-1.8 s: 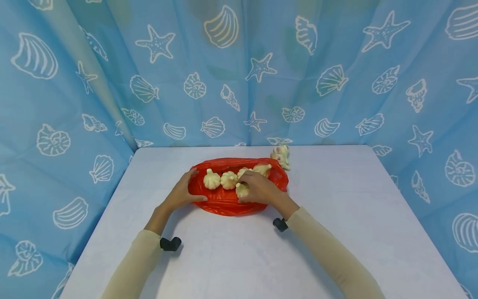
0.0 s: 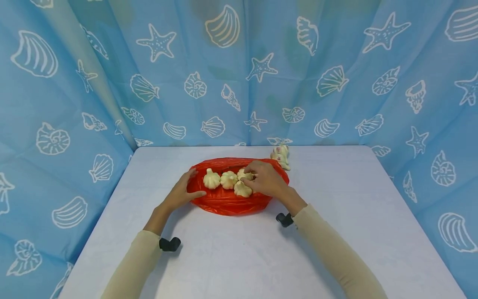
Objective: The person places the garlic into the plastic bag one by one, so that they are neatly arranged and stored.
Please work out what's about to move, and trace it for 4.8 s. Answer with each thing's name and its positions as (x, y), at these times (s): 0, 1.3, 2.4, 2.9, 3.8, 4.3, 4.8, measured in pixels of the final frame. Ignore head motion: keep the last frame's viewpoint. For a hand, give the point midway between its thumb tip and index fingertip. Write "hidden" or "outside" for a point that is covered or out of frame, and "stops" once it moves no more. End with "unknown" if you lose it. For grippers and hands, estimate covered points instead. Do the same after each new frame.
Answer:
right hand: (247, 177) (285, 155) (279, 161) (280, 161) stops

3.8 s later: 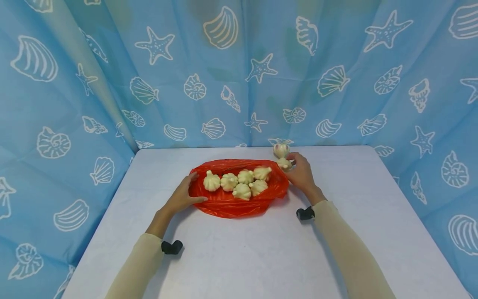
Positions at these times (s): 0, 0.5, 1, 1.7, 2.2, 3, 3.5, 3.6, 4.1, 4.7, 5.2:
white garlic bulb: (284, 164) (284, 165) (285, 164) (287, 154) (281, 150) (253, 157) (235, 171) (231, 174) (223, 186) (223, 191) (224, 193)
right hand: (285, 162) (283, 164) (284, 162) (286, 153) (280, 149) (253, 157) (236, 170) (233, 173) (224, 185) (224, 190) (225, 192)

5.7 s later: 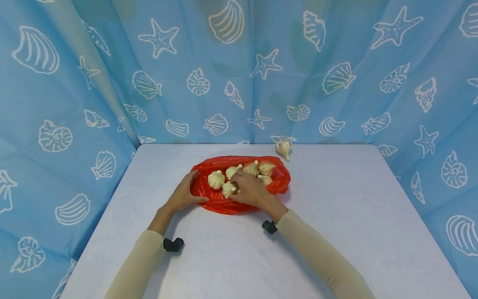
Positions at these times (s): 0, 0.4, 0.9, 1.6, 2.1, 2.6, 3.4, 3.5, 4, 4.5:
right hand: (233, 189) (234, 189) (234, 189) (242, 179) (260, 155) (280, 145) (291, 144) (291, 144) (287, 144) (287, 143)

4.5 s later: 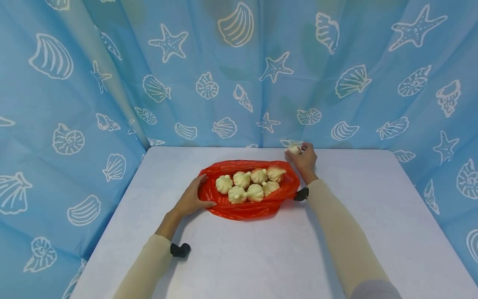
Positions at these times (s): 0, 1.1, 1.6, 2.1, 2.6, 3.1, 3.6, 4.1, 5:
purple-tinged garlic bulb: (295, 150) (298, 145) (298, 145) (295, 148) (295, 150) (295, 151) (291, 148) (278, 147) (237, 168)
right hand: (296, 147) (298, 145) (297, 145) (298, 147) (296, 150) (296, 151) (292, 149) (281, 148) (241, 167)

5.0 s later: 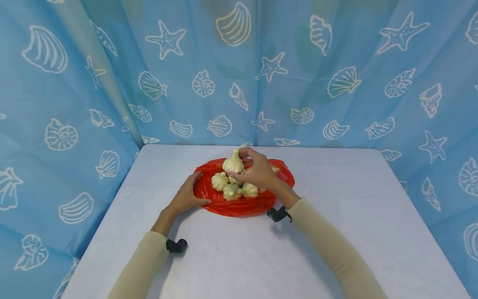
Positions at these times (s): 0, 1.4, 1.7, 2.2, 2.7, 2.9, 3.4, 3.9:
purple-tinged garlic bulb: (233, 164) (214, 191) stops
right hand: (237, 163) (217, 189) stops

